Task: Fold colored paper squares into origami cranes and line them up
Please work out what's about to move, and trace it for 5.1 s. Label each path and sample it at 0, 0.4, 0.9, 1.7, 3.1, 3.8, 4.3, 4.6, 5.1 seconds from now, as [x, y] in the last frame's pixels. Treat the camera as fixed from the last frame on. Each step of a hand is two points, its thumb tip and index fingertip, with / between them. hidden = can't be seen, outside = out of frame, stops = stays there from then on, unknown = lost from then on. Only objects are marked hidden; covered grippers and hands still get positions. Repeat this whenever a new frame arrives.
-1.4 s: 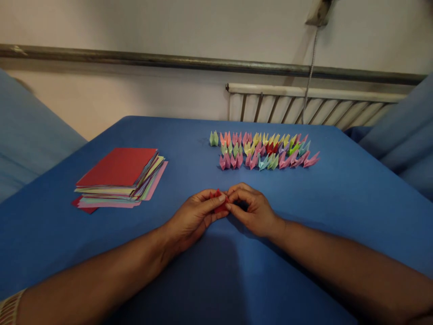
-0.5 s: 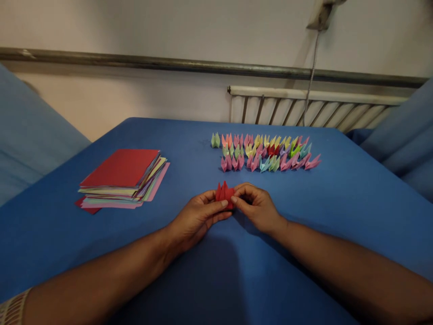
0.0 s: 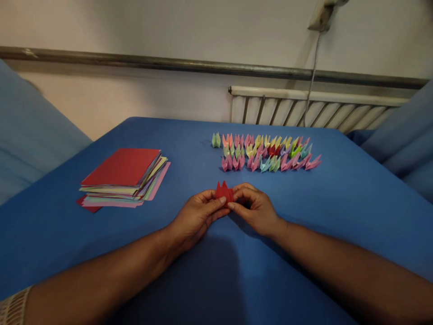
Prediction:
left hand: [229, 199]/[227, 197] [223, 189]/[230, 191] [230, 203]/[225, 197] [227, 205]/[223, 206] [223, 199]/[223, 199] [213, 198]/[214, 201] [220, 197]/[220, 198] [221, 199]/[223, 200] [218, 199]/[216, 202]
right hand: [229, 204]/[231, 204] [236, 196]/[235, 198] [234, 196]/[235, 193] [235, 203]/[235, 199] [236, 199]/[233, 201] [244, 197]/[241, 197] [237, 199]/[236, 197] [234, 199]/[232, 200] [238, 201]/[237, 203]

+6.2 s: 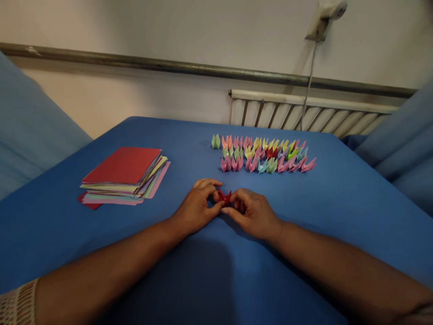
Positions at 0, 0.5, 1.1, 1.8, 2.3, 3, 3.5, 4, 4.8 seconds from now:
red origami crane: [225, 200] [225, 199] [227, 202] [225, 201] [223, 199] [222, 211] [221, 210] [220, 214] [227, 196]
left hand: [223, 203]/[219, 204] [221, 198]/[220, 198] [222, 200]/[223, 201] [216, 200]/[217, 201] [215, 187]/[219, 184] [223, 196]/[221, 202] [221, 195]/[228, 196] [223, 200]/[219, 210] [219, 196]/[221, 191]
right hand: [224, 211]/[231, 208] [228, 208]/[234, 217] [233, 200]/[232, 202] [236, 203]/[234, 203] [232, 204]/[232, 196] [229, 205]/[225, 209] [229, 206]/[224, 210] [228, 210]/[223, 212] [234, 199]/[231, 195]

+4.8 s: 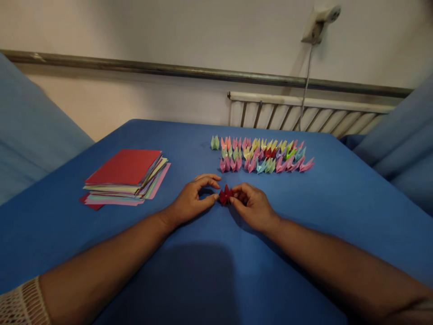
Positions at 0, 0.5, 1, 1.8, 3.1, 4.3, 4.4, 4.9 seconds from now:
red origami crane: [225, 196] [226, 197] [207, 151] [213, 152] stops
red paper square: [127, 166] [127, 166] [127, 166] [127, 166] [127, 166] [159, 150] [203, 161] [237, 199]
left hand: [218, 196]/[220, 192] [220, 196]/[222, 196] [202, 151]/[202, 151] [209, 151]/[210, 152] [200, 152]/[199, 145] [167, 166]/[165, 162] [198, 188]/[201, 185] [221, 218]/[230, 219]
right hand: [233, 199]/[230, 195] [241, 193]/[238, 187] [237, 195]/[232, 192] [235, 198]/[229, 195] [234, 198]/[229, 196] [233, 193]/[230, 192] [239, 180]/[234, 185] [248, 173]/[240, 179]

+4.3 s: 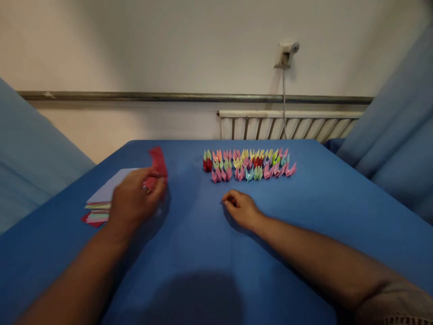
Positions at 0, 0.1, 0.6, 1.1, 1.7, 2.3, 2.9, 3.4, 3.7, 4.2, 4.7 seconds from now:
red paper square: [156, 168] [195, 175] [228, 206] [220, 213] [214, 200] [215, 201] [218, 220] [219, 220] [221, 206] stops
left hand: [163, 181]/[162, 177] [190, 199]/[194, 195] [214, 226]/[223, 226] [211, 201]/[209, 192] [202, 195]/[203, 190] [205, 198]/[201, 195] [206, 213]/[211, 211] [206, 216]/[213, 210] [209, 219]/[212, 214] [212, 219]/[220, 204] [214, 218]/[217, 216]
right hand: [226, 201]/[223, 200] [230, 189]/[226, 194] [236, 181]/[230, 188] [229, 194]/[230, 189] [225, 200]/[223, 196] [227, 197]/[227, 194] [240, 220]/[232, 221] [236, 222]/[231, 221] [237, 217]/[239, 217] [240, 212]/[238, 206] [236, 215]/[241, 212]

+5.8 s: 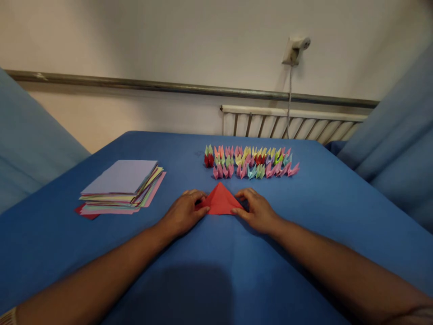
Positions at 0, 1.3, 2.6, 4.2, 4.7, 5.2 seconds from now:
left hand: [209, 207]/[205, 209] [218, 208]/[216, 211] [235, 252]/[233, 210] outside outside outside
right hand: [233, 211]/[235, 199] [236, 204]/[242, 212] [225, 229]/[220, 209] [219, 219]/[219, 212] [212, 217]/[221, 220] [214, 216]/[220, 218]

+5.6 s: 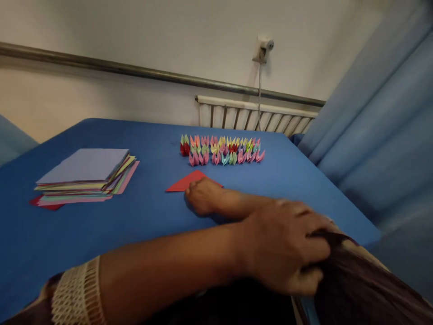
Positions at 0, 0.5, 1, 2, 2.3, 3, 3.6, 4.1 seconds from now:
right hand: [194, 200]/[193, 198] [194, 201]/[194, 201] [196, 198]/[194, 194] [203, 192]/[201, 192] [205, 187]/[210, 180] [210, 187]/[212, 176] [215, 186]/[211, 176] [220, 183]/[214, 176]

